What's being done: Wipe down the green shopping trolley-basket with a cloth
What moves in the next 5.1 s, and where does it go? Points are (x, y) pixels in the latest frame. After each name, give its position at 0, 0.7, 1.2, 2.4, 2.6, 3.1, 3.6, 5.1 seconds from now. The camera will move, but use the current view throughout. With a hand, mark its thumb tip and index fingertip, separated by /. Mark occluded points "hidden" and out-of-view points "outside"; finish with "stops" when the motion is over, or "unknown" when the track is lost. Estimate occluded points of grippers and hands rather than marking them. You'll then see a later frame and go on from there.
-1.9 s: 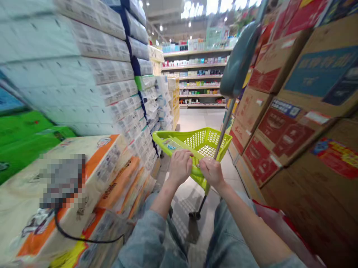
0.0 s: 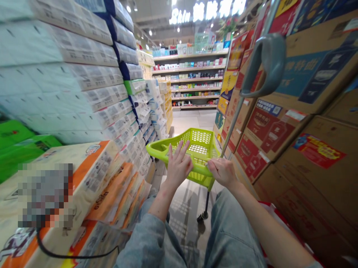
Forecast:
green shopping trolley-basket: (193, 155) (187, 153) (185, 155) (186, 156) (186, 156) (186, 156) (190, 157) (190, 157)
whitish-grey cloth: (210, 167) (220, 165) (213, 171) (199, 156) (199, 157) (192, 159) (194, 156) (203, 165)
left hand: (191, 161)/(190, 164) (182, 155)/(179, 145) (175, 154)/(174, 154) (169, 156)/(166, 162) (169, 157)/(165, 165) (171, 157)/(168, 165) (176, 158)/(173, 167) (176, 159)/(174, 167)
right hand: (209, 161)/(210, 170) (198, 163)/(199, 154) (200, 152)/(203, 162) (195, 151)/(190, 149) (195, 151)/(191, 154) (185, 153)/(184, 147) (186, 150)/(192, 157) (199, 176)/(194, 165)

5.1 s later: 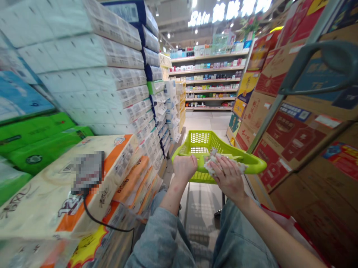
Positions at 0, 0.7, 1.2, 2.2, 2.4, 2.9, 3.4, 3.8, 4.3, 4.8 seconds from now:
green shopping trolley-basket: (206, 155) (197, 155) (193, 155) (191, 154) (190, 153) (188, 152) (188, 151) stops
whitish-grey cloth: (219, 163) (204, 157) (199, 157) (212, 152) (214, 148) (217, 149) (219, 148) (203, 153) (195, 156) (204, 155)
left hand: (193, 155)/(189, 163) (186, 155)/(184, 163) (183, 157)/(181, 165) (181, 156)/(180, 164) (181, 156)/(180, 164) (181, 157)/(180, 165) (175, 158)/(175, 163) (173, 159)/(175, 168) (172, 160)/(174, 169) (179, 158)/(182, 166)
right hand: (214, 173)/(210, 162) (202, 156)/(200, 154) (194, 152)/(197, 158) (209, 145)/(210, 150) (214, 145)/(215, 150) (217, 149)/(215, 151) (219, 145)/(217, 150) (200, 149)/(199, 151) (184, 158)/(185, 163) (194, 161)/(190, 159)

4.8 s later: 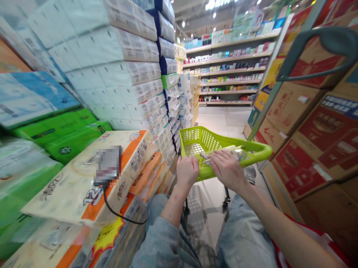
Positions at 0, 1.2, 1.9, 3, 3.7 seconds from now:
green shopping trolley-basket: (207, 150) (213, 149) (215, 150) (210, 149) (210, 154)
whitish-grey cloth: (223, 156) (239, 151) (239, 147) (243, 163) (243, 166)
left hand: (194, 158)/(197, 166) (201, 155)/(204, 155) (220, 164)/(224, 160) (210, 155)/(214, 151) (211, 158)/(212, 160)
right hand: (212, 162)/(207, 159) (238, 156)/(232, 149) (240, 141)/(240, 149) (224, 162)/(223, 167) (241, 163)/(237, 168)

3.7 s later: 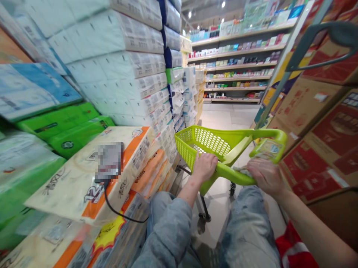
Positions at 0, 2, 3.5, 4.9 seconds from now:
green shopping trolley-basket: (215, 154) (207, 152) (209, 153) (208, 156)
whitish-grey cloth: (252, 168) (238, 148) hidden (238, 167)
left hand: (216, 158)/(217, 160) (227, 162)/(225, 167) (230, 163)/(226, 166) (224, 161)/(223, 164)
right hand: (250, 166)/(245, 170) (229, 158)/(234, 146) unknown

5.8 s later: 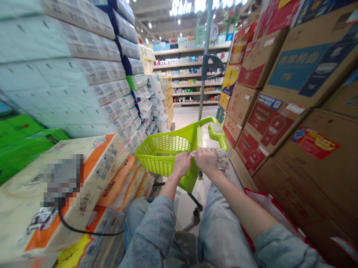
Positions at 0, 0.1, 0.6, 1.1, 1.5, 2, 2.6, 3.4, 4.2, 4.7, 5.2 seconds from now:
whitish-grey cloth: (216, 156) (216, 156) (220, 154) (203, 155) (211, 153) (210, 155) (216, 150) (209, 148) (209, 151) (206, 165) (200, 160)
left hand: (190, 155)/(191, 156) (189, 156)/(191, 155) (176, 160)/(176, 158) (181, 158)/(182, 158) (183, 160)/(183, 160) (185, 160)/(185, 161) (184, 162)/(184, 161) (182, 164)/(181, 166) (182, 163)/(183, 162) (190, 163)/(191, 161) (189, 164)/(191, 160)
right hand: (198, 153)/(200, 154) (196, 153)/(199, 155) (202, 152)/(205, 154) (191, 157)/(189, 152) (204, 156)/(202, 151) (199, 156)/(197, 153) (209, 150)/(210, 148) (201, 151)/(201, 146) (198, 153)/(207, 147) (208, 161)/(208, 155) (198, 162)/(203, 154)

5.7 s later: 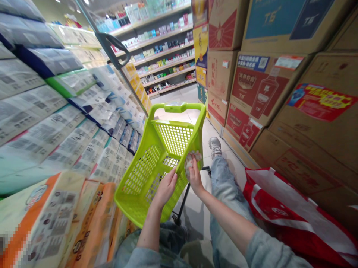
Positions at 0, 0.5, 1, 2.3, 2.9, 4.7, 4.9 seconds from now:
green shopping trolley-basket: (162, 162) (162, 162) (159, 161) (158, 165) (160, 161) hidden (153, 161)
whitish-grey cloth: (192, 162) (192, 157) (189, 159) (182, 181) (187, 166) (181, 196) (168, 203)
left hand: (176, 174)/(178, 167) (176, 174)/(179, 168) (167, 192)/(171, 187) (168, 196)/(172, 188) (170, 188)/(173, 182) unknown
right hand: (190, 168)/(192, 155) (188, 161)/(193, 148) (185, 164)/(189, 151) (174, 196)/(177, 180) (182, 170)/(182, 162) (180, 198)/(182, 193) (170, 202)/(170, 197)

